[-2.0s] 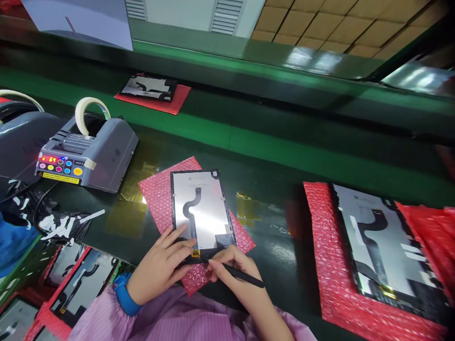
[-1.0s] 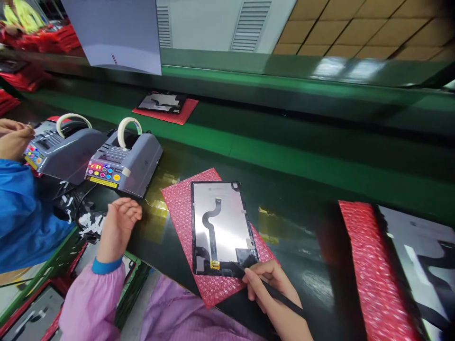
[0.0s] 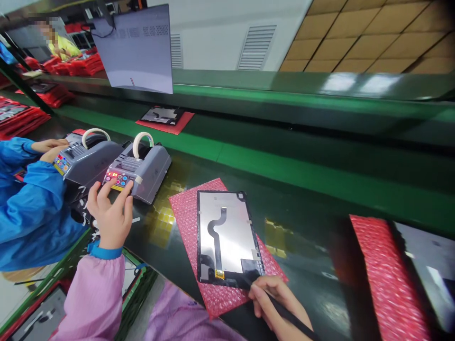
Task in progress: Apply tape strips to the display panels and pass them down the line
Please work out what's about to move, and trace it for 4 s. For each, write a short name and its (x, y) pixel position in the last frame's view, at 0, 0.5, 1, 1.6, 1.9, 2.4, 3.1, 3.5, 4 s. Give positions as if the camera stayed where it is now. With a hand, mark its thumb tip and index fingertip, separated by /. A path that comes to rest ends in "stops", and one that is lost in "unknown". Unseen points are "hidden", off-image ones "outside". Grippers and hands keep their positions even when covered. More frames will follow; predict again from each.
display panel on red bubble wrap: (227, 237) (227, 237) (227, 237) (223, 236) (220, 231) (238, 214) (202, 119) stops
display panel on red bubble wrap: hidden hidden outside outside outside outside outside (444, 159) (238, 150)
black tweezers: (284, 312) (285, 312) (294, 305) (235, 230) (227, 225) (312, 259) hidden hidden hidden
white tape strip: (138, 180) (117, 198) (191, 245) (214, 234) (211, 235) hidden hidden hidden hidden
left hand: (130, 195)/(133, 182) (106, 194)/(113, 199) (187, 258)/(193, 250) (205, 264)/(218, 258) (205, 252)/(212, 242) (230, 278)/(240, 238) (280, 206)/(295, 193) (367, 215)/(348, 181) (247, 182)/(224, 166)
right hand: (252, 285)/(252, 293) (252, 289)/(253, 294) (261, 283)/(259, 286) (210, 228)/(231, 228) (206, 221)/(222, 224) (293, 245)/(300, 238) outside (434, 154)/(440, 148) (324, 180)/(385, 187)

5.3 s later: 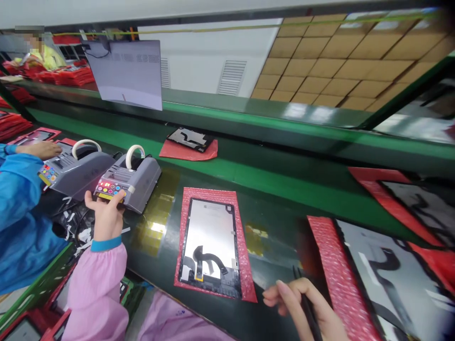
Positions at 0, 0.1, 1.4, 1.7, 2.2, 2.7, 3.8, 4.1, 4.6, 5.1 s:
display panel on red bubble wrap: (211, 246) (211, 246) (213, 240) (218, 238) (218, 235) (218, 235) (219, 236) (220, 236) (218, 236) (215, 233)
black tweezers: (306, 305) (306, 308) (304, 272) (315, 293) (251, 296) (248, 295) (265, 314) (310, 307) (238, 236) (216, 221)
white tape strip: (131, 189) (129, 189) hidden hidden hidden hidden (226, 311) (255, 303) (212, 245) (202, 236)
left hand: (124, 190)/(91, 186) (124, 192)/(91, 187) (193, 298)/(201, 291) (203, 283)/(205, 284) (206, 285)/(215, 270) (207, 285)/(214, 270) (219, 323)/(238, 336) (205, 270)/(215, 263) (195, 240)/(206, 228) (199, 237)/(202, 227)
right hand: (277, 283)/(279, 305) (279, 285)/(282, 306) (285, 251)/(290, 264) (288, 266)/(293, 284) (231, 276)/(234, 291) (228, 274)/(232, 290) (228, 317)/(256, 328) (265, 298)/(302, 319) (214, 242)/(236, 244) (199, 226)/(215, 227)

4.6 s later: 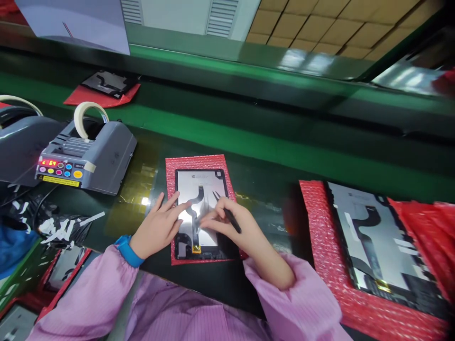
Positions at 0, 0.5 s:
black tweezers: (227, 213) (203, 197)
white tape strip: (198, 225) (187, 215)
right hand: (201, 222)/(225, 221) (183, 205)/(201, 203)

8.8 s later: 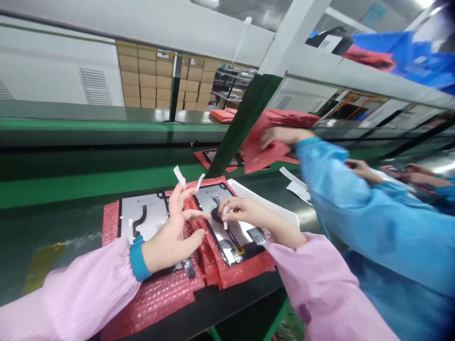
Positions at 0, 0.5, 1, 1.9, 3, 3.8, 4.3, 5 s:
white tape strip: (225, 219) (217, 215) (210, 204) (212, 218) hidden hidden hidden hidden
white tape strip: (200, 182) (204, 180) (208, 182) (190, 204) (154, 223) (222, 213) (218, 213) (216, 215)
white tape strip: (179, 176) (200, 179) (197, 183) (181, 191) (115, 203) (172, 191) (194, 187) (191, 206)
display panel on red bubble wrap: (229, 223) (229, 223) (229, 223) (227, 217) (147, 224) stops
left hand: (204, 231)/(183, 178) (224, 223)/(204, 182) (222, 227)/(205, 187) (202, 224)/(183, 195) (148, 254)/(125, 208) unknown
right hand: (220, 218)/(226, 223) (215, 218)/(219, 223) (212, 198)/(215, 193) unknown

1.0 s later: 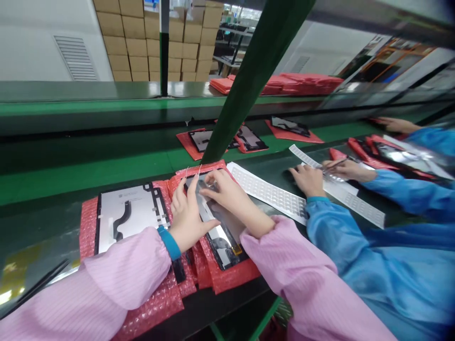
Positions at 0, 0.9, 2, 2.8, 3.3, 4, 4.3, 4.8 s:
white tape strip: (202, 197) (204, 213) hidden hidden hidden hidden hidden hidden
white tape strip: (199, 170) (179, 197) (124, 232) (215, 208) (211, 206) (208, 209) (208, 209) hidden
white tape strip: (185, 173) (167, 184) (65, 213) (152, 187) (182, 178) (178, 202) (188, 195) (142, 195)
display panel on red bubble wrap: (222, 223) (221, 212) (128, 224) stops
display panel on red bubble wrap: hidden hidden (224, 216) (224, 216) (224, 216) (226, 214) (227, 213) (203, 209)
left hand: (215, 223)/(195, 178) (192, 220)/(171, 188) (115, 273)/(90, 213) unknown

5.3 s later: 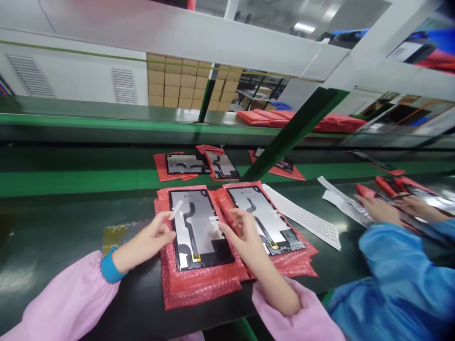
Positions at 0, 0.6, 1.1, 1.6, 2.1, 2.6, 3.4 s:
white tape strip: (176, 209) (266, 212) (257, 214) (256, 213) hidden hidden hidden
display panel on red bubble wrap: (265, 220) (265, 220) (265, 220) (265, 220) (266, 220) (264, 220) (245, 201)
left hand: (178, 233)/(175, 218) (238, 228)/(250, 226) (240, 222)/(257, 222) (242, 230)/(250, 233) (249, 229)/(247, 237) (256, 219)/(253, 221) (221, 195)/(219, 188)
right hand: (219, 223)/(223, 215) (261, 206)/(263, 211) (249, 213)/(250, 215) (272, 193)/(275, 195) (287, 220)/(291, 224) (293, 216)/(295, 222) (266, 199)/(271, 185)

